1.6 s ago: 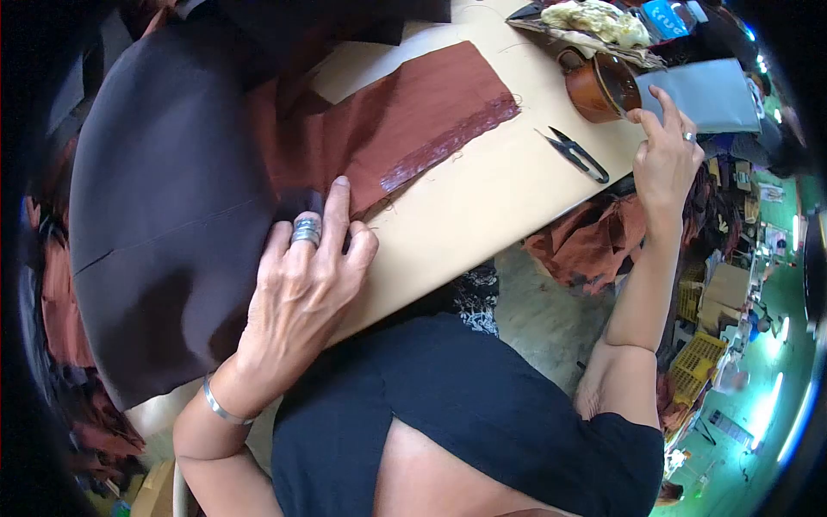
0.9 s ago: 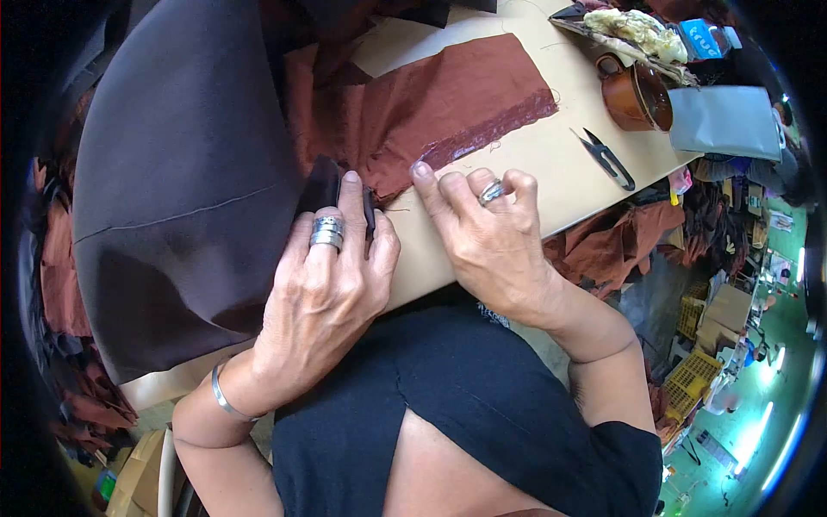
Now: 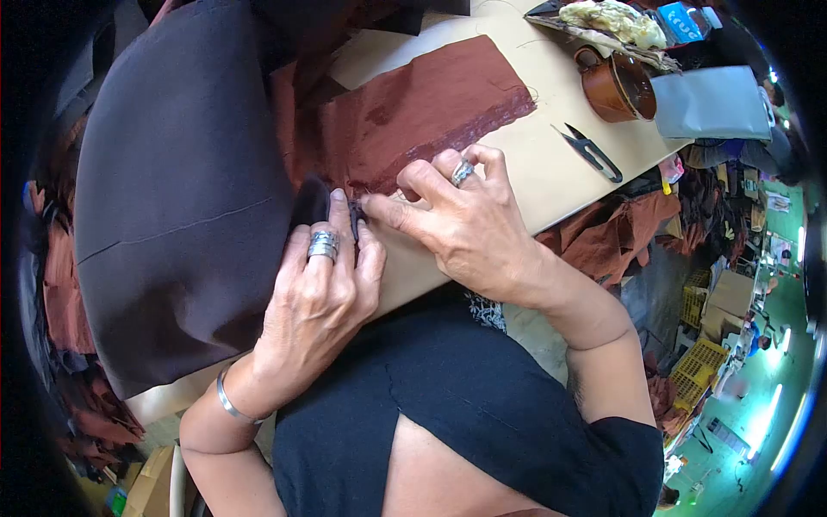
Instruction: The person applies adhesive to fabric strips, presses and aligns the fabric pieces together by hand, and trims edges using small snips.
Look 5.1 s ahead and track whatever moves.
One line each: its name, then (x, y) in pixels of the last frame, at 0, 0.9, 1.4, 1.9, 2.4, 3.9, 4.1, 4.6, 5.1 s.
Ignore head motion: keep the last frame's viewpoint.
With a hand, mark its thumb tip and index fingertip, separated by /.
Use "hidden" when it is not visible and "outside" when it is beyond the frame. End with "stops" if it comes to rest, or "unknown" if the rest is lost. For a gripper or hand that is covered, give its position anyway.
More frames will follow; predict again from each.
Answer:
dark garment with rust-brown lining: (226, 194) (215, 191) (210, 192) (207, 190) (211, 192) (132, 283) (116, 290) hidden hidden
small black thread snips: (591, 153) (589, 132) (571, 118) (553, 108) (564, 110) (590, 136) stops
left hand: (352, 260)/(352, 225) (347, 253)/(350, 227) (348, 254)/(351, 225) (350, 255)/(350, 226) (352, 256)/(353, 225) (224, 338)/(166, 289) (181, 310)/(162, 278) (95, 429)/(73, 410) unknown
right hand: (405, 225)/(381, 198) (592, 150)/(594, 97) (569, 126)/(579, 67) (550, 110)/(557, 53) (558, 111)/(575, 57) (439, 150)/(433, 63) (455, 109)/outside unknown

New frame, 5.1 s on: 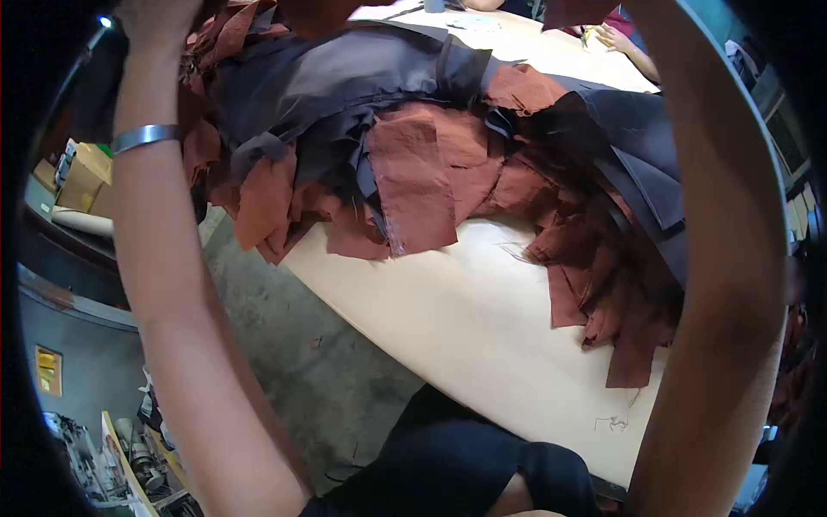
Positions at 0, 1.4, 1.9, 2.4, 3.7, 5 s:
dark garment with rust-brown lining: (317, 16) (419, 67) (419, 67) (419, 67) hidden hidden
dark garment with rust-brown lining: (627, 149) (603, 142) (606, 208) (567, 228) (541, 290) (540, 286)
right hand: outside (666, 396)/(695, 379) (690, 401)/(726, 393) (689, 368)/(717, 339) (672, 450)/(691, 426) (662, 471)/(671, 451)

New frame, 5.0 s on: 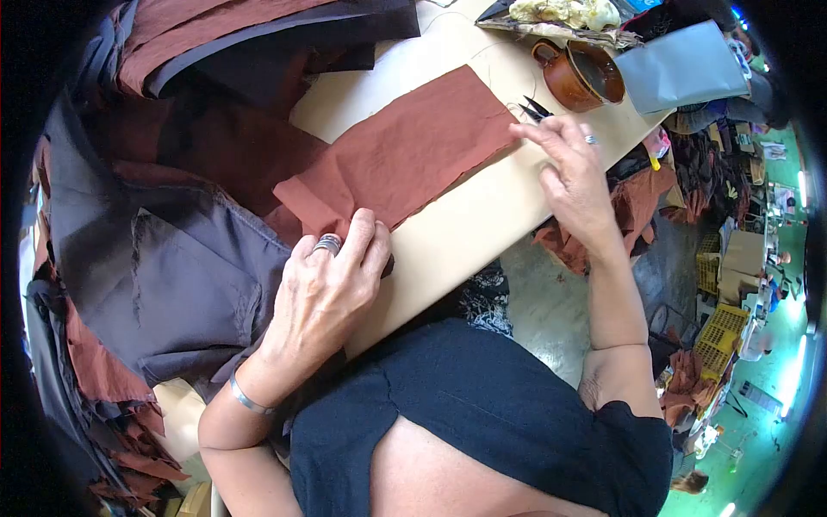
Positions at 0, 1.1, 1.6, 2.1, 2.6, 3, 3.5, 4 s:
dark garment with rust-brown lining: (194, 252) (198, 260) (198, 262) (191, 256) (195, 264) (196, 259) (202, 267) (198, 274)
left hand: (359, 263)/(373, 225) (352, 274)/(368, 236) (353, 277)/(366, 239) (352, 285)/(369, 251) (356, 286)/(366, 255) (355, 291)/(358, 267) (353, 298)/(351, 276) (349, 309)/(349, 280)
right hand: (551, 162)/(523, 132) (528, 159)/(501, 125) (487, 202)/(449, 175) (616, 113)/(600, 79) (509, 195)/(464, 169) (454, 230)/(430, 189) (438, 249)/(407, 205) (409, 264)/(371, 224)

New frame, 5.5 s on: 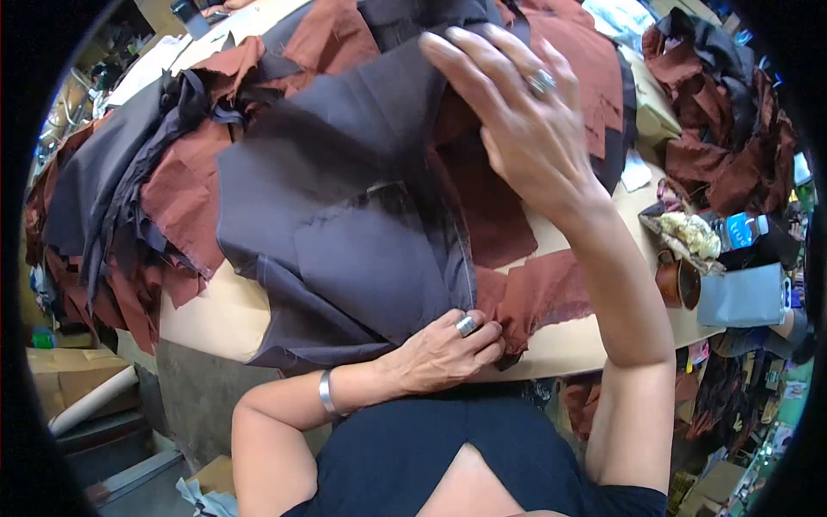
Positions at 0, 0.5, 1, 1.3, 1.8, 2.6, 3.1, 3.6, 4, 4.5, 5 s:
dark garment with rust-brown lining: (362, 220) (357, 162) (260, 182) (254, 218) (334, 185) (428, 219) (453, 221) (457, 224) stops
left hand: (478, 359)/(499, 340) (452, 315)/(429, 289) (200, 220)/(194, 218) (217, 266)/(215, 258) (373, 217)/(392, 185) (506, 297)/(529, 281) (511, 302)/(538, 286) (512, 308)/(538, 288) (509, 308)/(539, 292) (506, 310)/(522, 299) (501, 313)/(517, 302)
right hand: (494, 97)/(429, 51) (646, 41)/outside (479, 145)/(444, 69) (455, 190)/(408, 146) (561, 220)/(529, 157) (653, 296)/(663, 264) (666, 310)/(685, 289) (655, 323)/(655, 298) (624, 309)/(626, 283) (618, 313)/(616, 287) (612, 314)/(602, 282)

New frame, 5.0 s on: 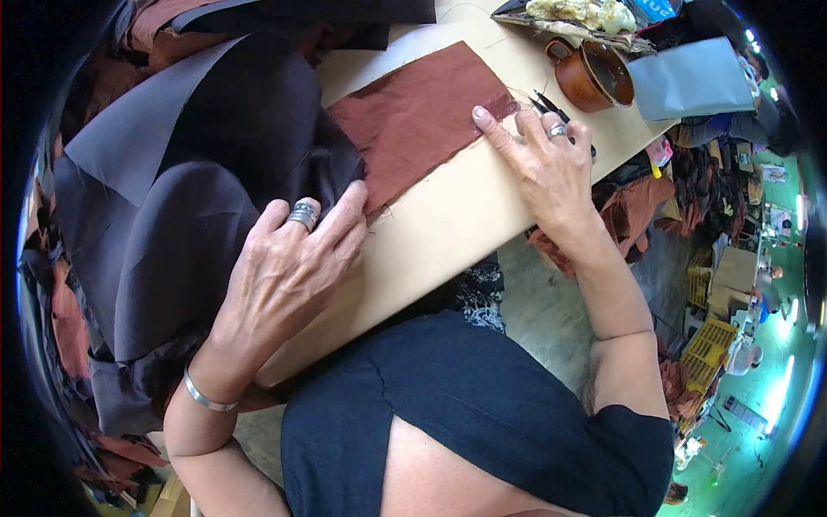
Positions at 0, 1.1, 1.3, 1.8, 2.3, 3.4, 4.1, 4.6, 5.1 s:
dark garment with rust-brown lining: (207, 187) (203, 190) (201, 195) (203, 198) (204, 199) (199, 205) (160, 248) (73, 369) (46, 359)
left hand: (333, 243)/(346, 216) (330, 247)/(344, 219) (334, 248)/(347, 219) (332, 245)/(343, 218) (316, 258)/(330, 226) (325, 253)/(328, 237) (177, 349)/(153, 318) unknown
right hand: (511, 151)/(471, 117) (640, 106)/(619, 82) (639, 117)/(621, 94) (469, 190)/(443, 143) (444, 201)/(405, 161) (463, 191)/(430, 159) (416, 151)/(349, 110) unknown

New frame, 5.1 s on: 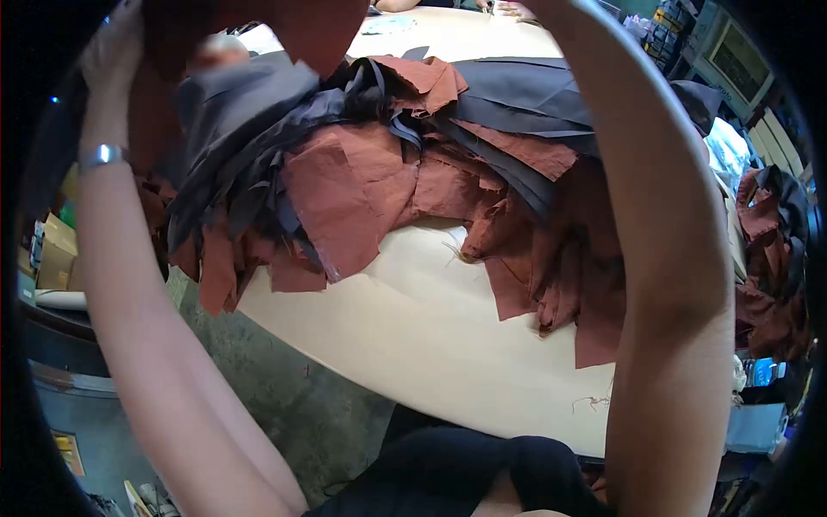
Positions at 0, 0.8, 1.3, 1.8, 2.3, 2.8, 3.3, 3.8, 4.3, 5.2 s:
dark garment with rust-brown lining: (386, 176) (295, 92) (295, 92) (295, 92) (295, 92) (295, 92) (295, 92) (295, 92) hidden hidden
dark garment with rust-brown lining: (517, 103) (576, 113) (555, 117) (533, 210) (414, 220) (481, 312) (469, 244) (480, 232) (471, 252) (471, 251)

